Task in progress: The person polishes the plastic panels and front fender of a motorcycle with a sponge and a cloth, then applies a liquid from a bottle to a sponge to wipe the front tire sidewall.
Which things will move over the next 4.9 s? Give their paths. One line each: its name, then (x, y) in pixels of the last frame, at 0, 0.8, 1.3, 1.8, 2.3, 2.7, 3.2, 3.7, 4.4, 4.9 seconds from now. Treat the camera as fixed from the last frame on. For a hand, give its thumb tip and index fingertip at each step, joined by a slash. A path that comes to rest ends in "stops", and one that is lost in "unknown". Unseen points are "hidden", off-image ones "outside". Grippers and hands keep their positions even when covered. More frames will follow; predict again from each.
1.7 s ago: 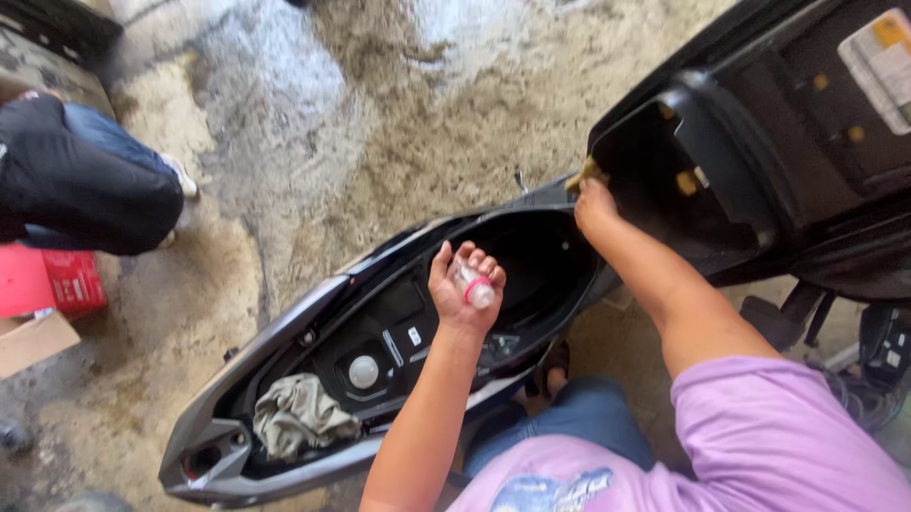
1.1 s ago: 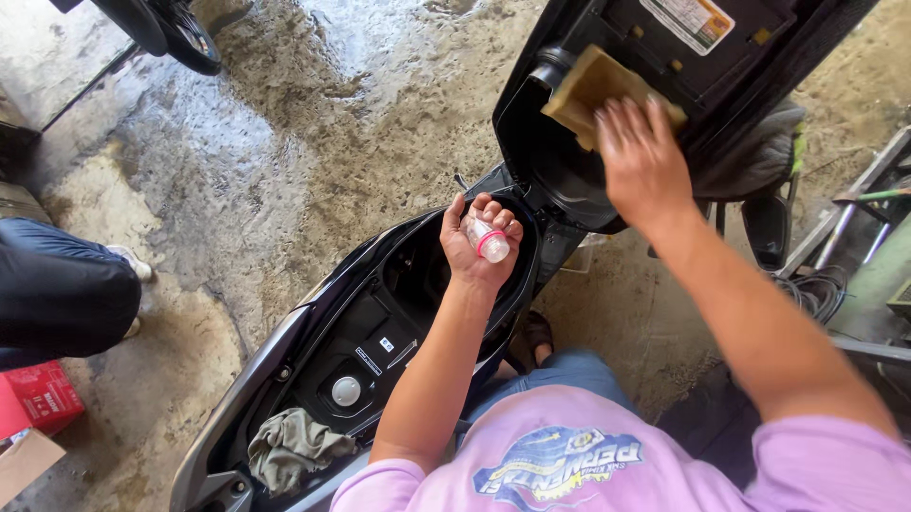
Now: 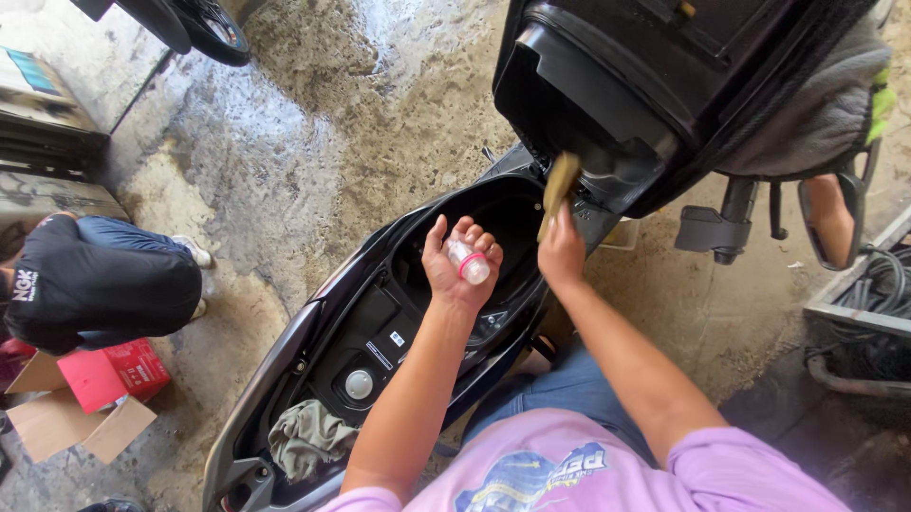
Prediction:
small clear bottle with pink ring: (467, 260) (434, 263) (500, 232) (497, 238) (481, 231) (509, 219) (507, 221) (484, 218) (503, 224) (456, 270)
yellow-brown sponge: (559, 191) (510, 213) outside outside outside outside outside (638, 5) (721, 110) (586, 145)
black hinged motorcycle seat: (669, 64) (669, 64) (669, 64) (669, 64) (669, 64) (669, 64) (669, 64) (669, 64) (669, 64) (546, 51)
left hand: (439, 216)/(461, 226) (402, 225)/(423, 235) (472, 188)/(491, 202) (466, 193)/(486, 205) (452, 189)/(473, 202) (477, 172)/(498, 193) (475, 171)/(497, 190) (449, 174)/(474, 186) (462, 185)/(488, 193) (409, 232)/(436, 237)
right hand: (551, 217)/(558, 194) (541, 214)/(529, 203) (610, 39)/outside outside (658, 22)/outside outside (613, 49)/outside (700, 85)/(670, 60) (817, 112)/(847, 61) (639, 101)/(698, 29)

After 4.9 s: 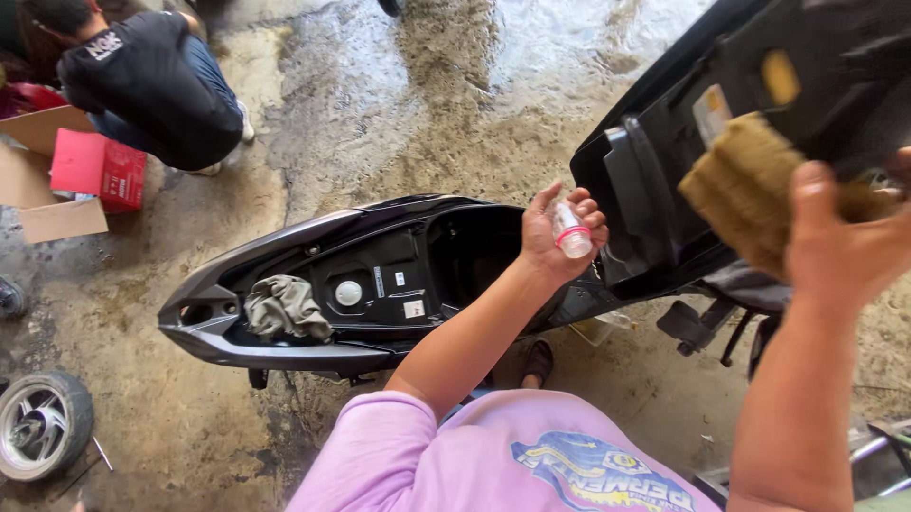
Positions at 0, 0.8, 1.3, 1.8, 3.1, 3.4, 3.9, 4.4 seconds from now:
small clear bottle with pink ring: (569, 228) (333, 293) (348, 283) (464, 248) (497, 227) (373, 246) (324, 266) (400, 240)
yellow-brown sponge: (752, 192) hidden hidden (650, 254) (634, 209) (466, 267) (421, 313) (555, 224)
black hinged motorcycle seat: (769, 121) (431, 219) (452, 226) (464, 241) stops
blue cloth: hidden hidden hidden (793, 130) (749, 130) (458, 191) (455, 248) (455, 248)
gray cloth with green trim: (884, 266) (884, 266) (884, 266) (884, 266) (639, 136) (426, 218) (386, 280) (541, 167)
left hand: (557, 179)/(578, 194) (304, 265)/(325, 266) (326, 249)/(347, 254) (454, 201)/(475, 214) (474, 182)/(499, 189) (336, 211)/(363, 208) (286, 233)/(312, 228) (371, 201)/(396, 204)
right hand: (813, 183)/(885, 160) (388, 257)/(372, 240) (390, 285)/(390, 260) (671, 218)/(697, 211) (672, 161)/(688, 138) (471, 222)/(474, 201) (400, 280)/(397, 239) (558, 188)/(563, 169)

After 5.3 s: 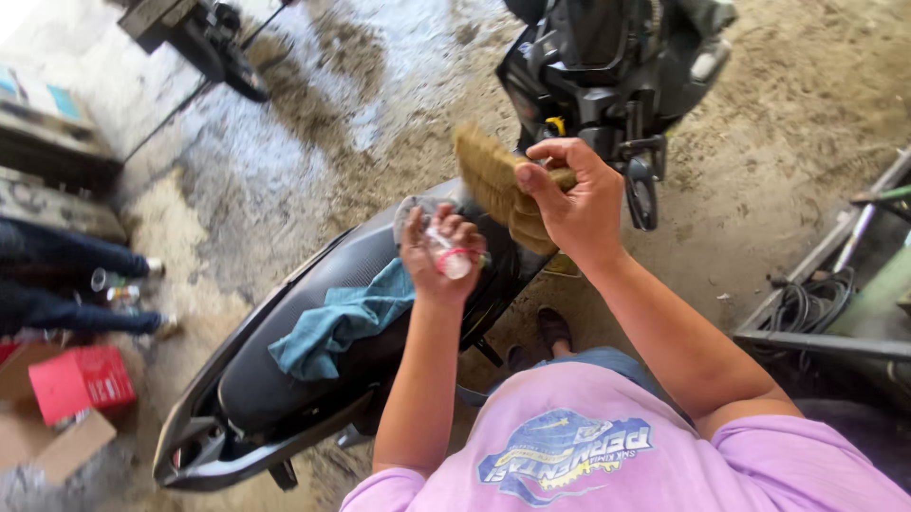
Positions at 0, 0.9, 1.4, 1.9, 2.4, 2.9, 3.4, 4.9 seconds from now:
small clear bottle with pink ring: (446, 252) (597, 97) outside outside (560, 15) (566, 34) (568, 49) (575, 27)
yellow-brown sponge: (505, 185) (800, 115) (774, 71) (675, 50) (637, 18) outside outside (614, 11)
left hand: (415, 210)/(445, 206) (567, 52)/(584, 65) outside outside outside (524, 27)/(542, 18) (524, 36)/(543, 31) (527, 24)/(540, 10)
right hand: (512, 179)/(529, 156) (861, 93)/(795, 94) (828, 38)/(754, 53) (688, 55)/(678, 32) (623, 60)/(605, 11) (599, 14)/outside (589, 18)/outside (627, 15)/(589, 1)

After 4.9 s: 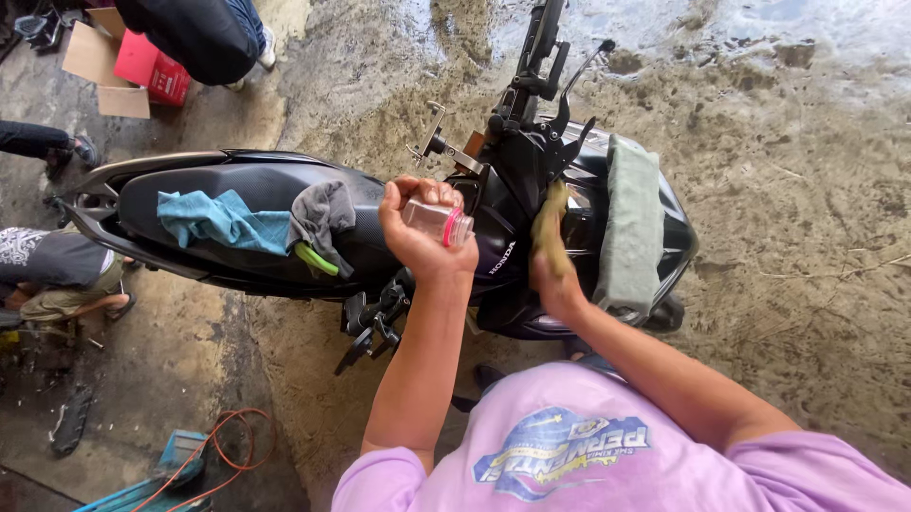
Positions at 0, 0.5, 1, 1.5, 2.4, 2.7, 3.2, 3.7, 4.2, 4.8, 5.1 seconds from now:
small clear bottle with pink ring: (437, 222) (416, 239) (376, 264) (350, 297) (327, 290) (294, 302) (325, 280) (306, 280) (338, 254) (370, 209) (355, 206)
yellow-brown sponge: (549, 230) (572, 204) (545, 248) (490, 313) (423, 256) (396, 232) (392, 248) (389, 261) (411, 201) (424, 204) (407, 255)
left hand: (385, 185)/(410, 184) (373, 203)/(394, 208) (340, 224)/(360, 230) (314, 251)/(337, 262) (288, 259)/(307, 265) (253, 275)/(269, 279) (290, 251)/(305, 258) (264, 261)/(280, 259) (301, 230)/(318, 232) (341, 174)/(356, 183) (326, 168)/(341, 178)
right hand: (540, 248)/(552, 197) (611, 179)/(570, 185) (557, 213)/(534, 217) (480, 307)/(482, 294) (406, 282)/(423, 272) (366, 278)/(401, 263) (383, 279)/(399, 269) (373, 282)/(389, 255) (422, 233)/(434, 221) (433, 218)/(448, 214) (400, 266)/(422, 268)

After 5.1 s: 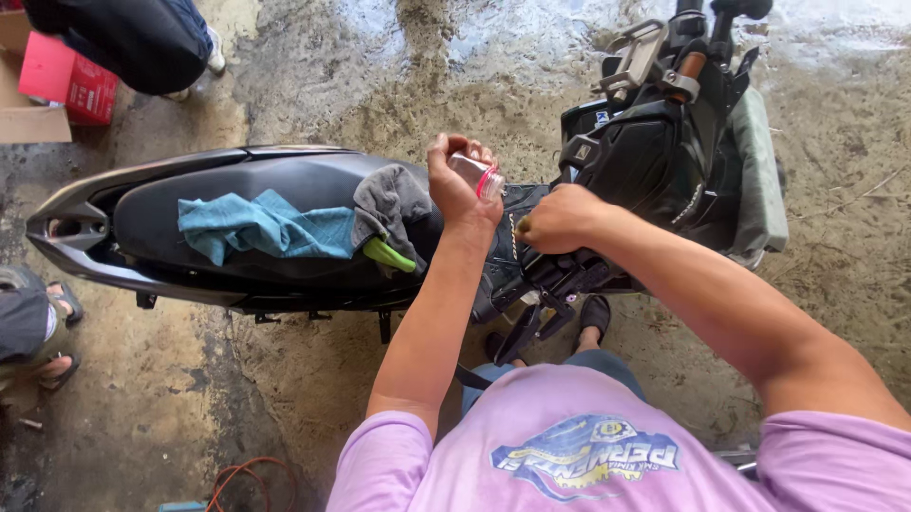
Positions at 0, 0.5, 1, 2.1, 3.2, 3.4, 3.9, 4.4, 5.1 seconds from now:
small clear bottle with pink ring: (475, 175) (507, 176) (740, 182) (729, 89) (660, 147) (664, 154) (668, 182) (673, 210) (695, 220)
yellow-brown sponge: (524, 225) (728, 184) (724, 243) (697, 166) (654, 124) (680, 132) (674, 218) (699, 253) (746, 206)
left hand: (441, 136)/(459, 145) (477, 134)/(495, 144) (756, 128)/(744, 134) (715, 34)/(719, 42) (629, 97)/(656, 104) (641, 103)/(669, 109) (654, 127)/(678, 140) (667, 156)/(688, 173) (704, 182)/(705, 196)
right hand: (523, 236)/(537, 238) (786, 213)/(755, 201) (736, 251)/(720, 240) (676, 197)/(671, 167) (643, 154)/(633, 132) (654, 178)/(659, 133) (635, 254)/(663, 211) (672, 268)/(707, 255) (729, 231)/(741, 206)

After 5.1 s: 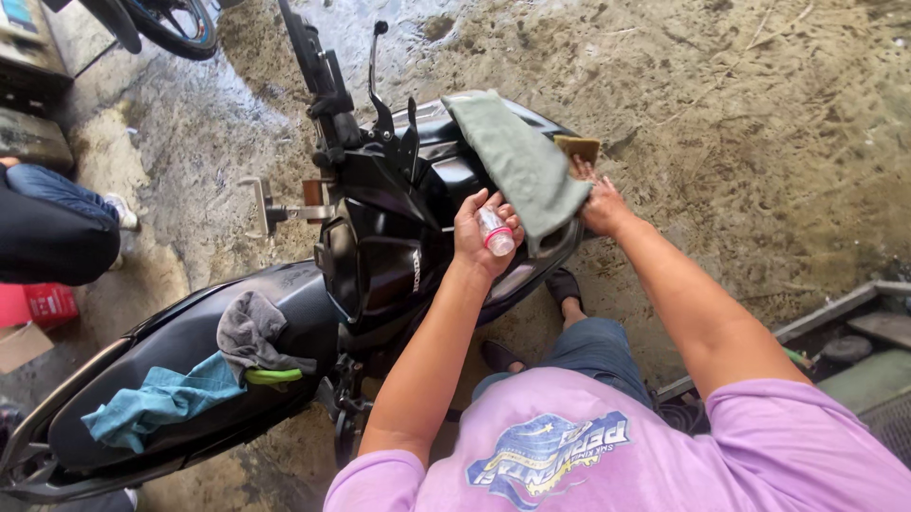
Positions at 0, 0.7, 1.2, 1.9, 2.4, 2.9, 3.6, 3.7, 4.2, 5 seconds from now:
small clear bottle with pink ring: (494, 230) (495, 220) (481, 237) (431, 288) (374, 316) (371, 303) (221, 430) (193, 468) outside (220, 479)
yellow-brown sponge: (576, 154) (540, 118) (425, 117) (427, 185) (442, 180) (352, 127) (367, 305) (300, 349) (289, 409) (261, 391)
left hand: (484, 190)/(492, 203) (481, 184)/(497, 187) (460, 196)/(485, 188) (410, 244)/(444, 231) (346, 273)/(374, 255) (340, 259)/(370, 243) (169, 406)/(187, 386) (141, 450)/(155, 430) outside (176, 451)/(197, 437)
right hand: (570, 188)/(574, 154) (541, 145)/(545, 119) (434, 141)/(419, 111) (439, 200)/(429, 206) (445, 137)/(432, 145) (358, 153)/(335, 132) (394, 291)/(370, 288) (313, 344)/(310, 337) (287, 401)/(291, 395) (260, 421)/(251, 399)

